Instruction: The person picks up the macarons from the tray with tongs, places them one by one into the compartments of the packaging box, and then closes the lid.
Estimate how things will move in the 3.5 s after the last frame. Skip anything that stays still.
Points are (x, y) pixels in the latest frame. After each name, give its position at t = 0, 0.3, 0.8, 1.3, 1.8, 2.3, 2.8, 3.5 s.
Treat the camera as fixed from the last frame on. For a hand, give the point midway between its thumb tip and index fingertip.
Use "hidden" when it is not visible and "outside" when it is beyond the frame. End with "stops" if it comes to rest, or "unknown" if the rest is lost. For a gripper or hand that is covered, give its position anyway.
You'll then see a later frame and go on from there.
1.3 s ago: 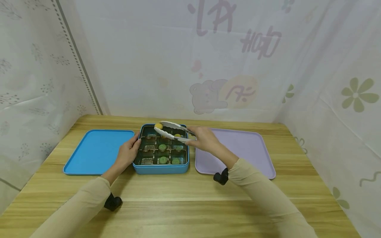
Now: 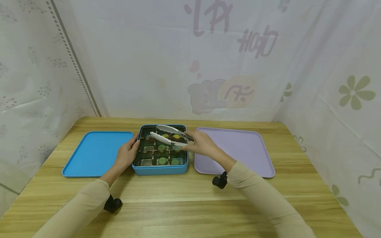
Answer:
white-tipped metal tongs: (177, 138) (215, 136) (285, 153) (293, 159) (292, 160) (293, 165) stops
right hand: (178, 142) (212, 139) (282, 156) (290, 165) (288, 168) (286, 160) (212, 174) (128, 189)

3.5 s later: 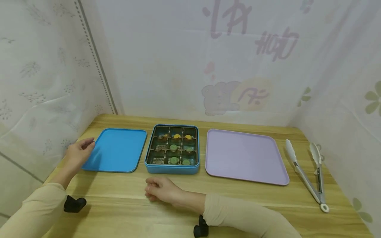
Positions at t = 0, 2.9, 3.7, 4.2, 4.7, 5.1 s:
blue square box lid: (115, 150) (105, 141) (160, 122) (172, 136) (173, 141) (173, 142)
left hand: (88, 141) (74, 125) (118, 117) (139, 129) (144, 140) (143, 142)
right hand: (140, 186) (131, 153) (186, 133) (196, 137) (193, 140) (191, 141)

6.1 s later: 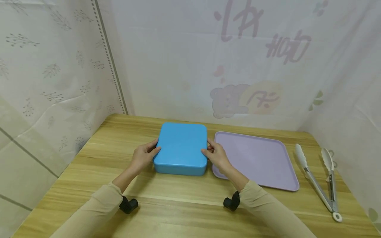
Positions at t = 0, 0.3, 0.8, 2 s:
left hand: (153, 143) (153, 142) (153, 135) unknown

